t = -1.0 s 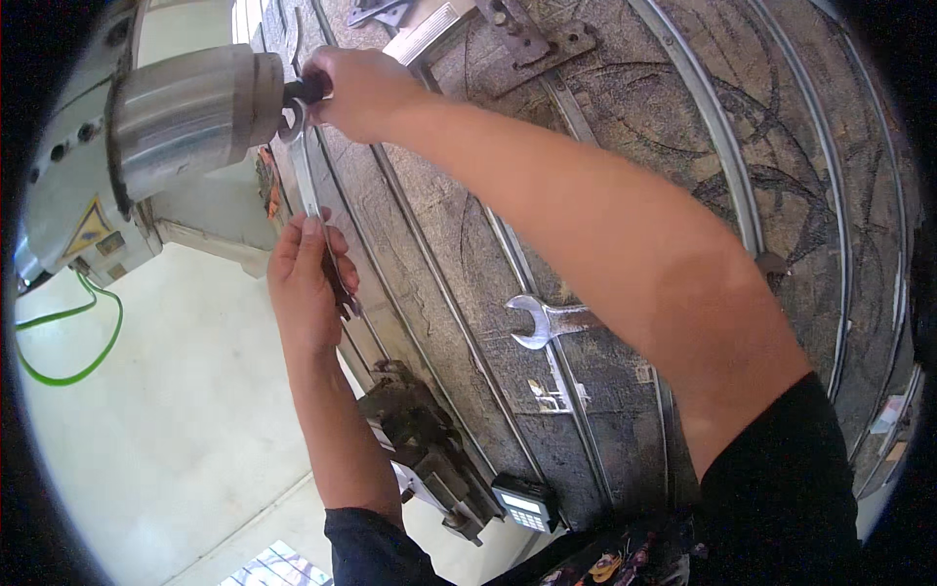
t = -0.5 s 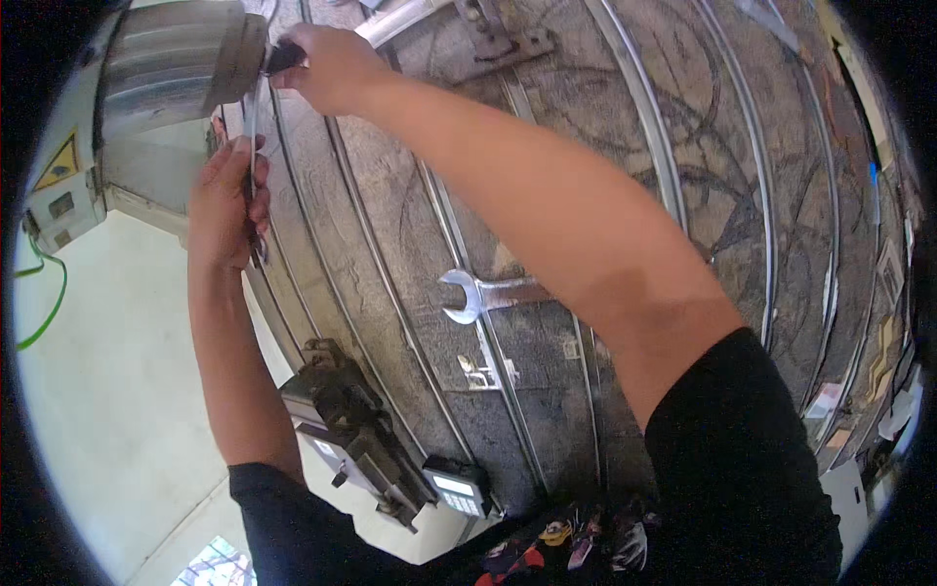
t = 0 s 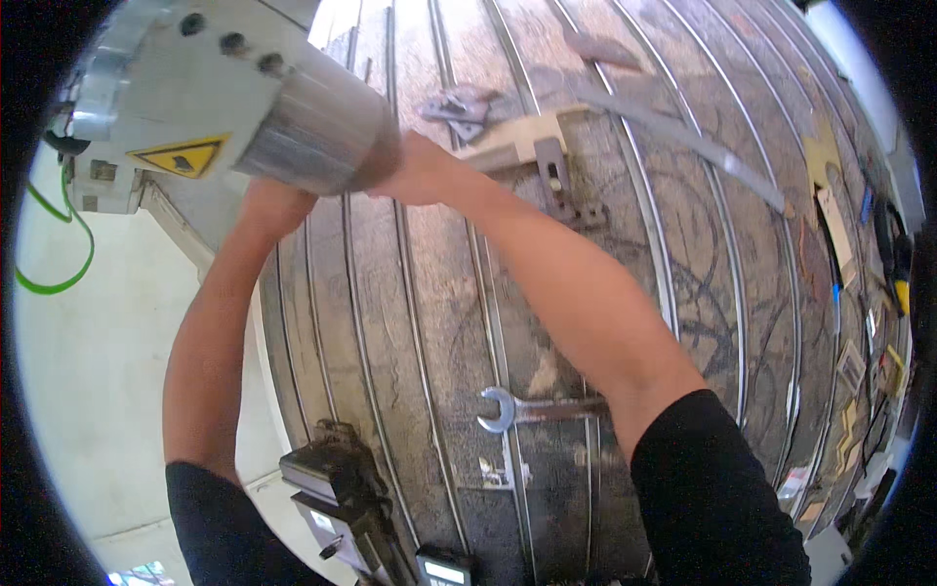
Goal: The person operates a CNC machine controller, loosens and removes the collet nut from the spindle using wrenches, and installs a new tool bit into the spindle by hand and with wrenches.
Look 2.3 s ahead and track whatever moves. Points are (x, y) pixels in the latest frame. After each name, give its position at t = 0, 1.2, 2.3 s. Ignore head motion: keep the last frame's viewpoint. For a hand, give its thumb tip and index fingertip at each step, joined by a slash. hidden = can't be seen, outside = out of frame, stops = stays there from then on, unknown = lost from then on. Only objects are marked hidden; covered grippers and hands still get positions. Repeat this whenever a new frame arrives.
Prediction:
slim steel open-end wrench: hidden (384, 204) (323, 229)
large open-end wrench with rusty handle: (553, 410) (553, 410) (581, 402)
left hand: (338, 176)/(328, 156) (389, 226)/(373, 211) (351, 228)/(349, 201)
right hand: (372, 185)/(373, 166) (382, 169)/(395, 146) (652, 400)/(648, 388)

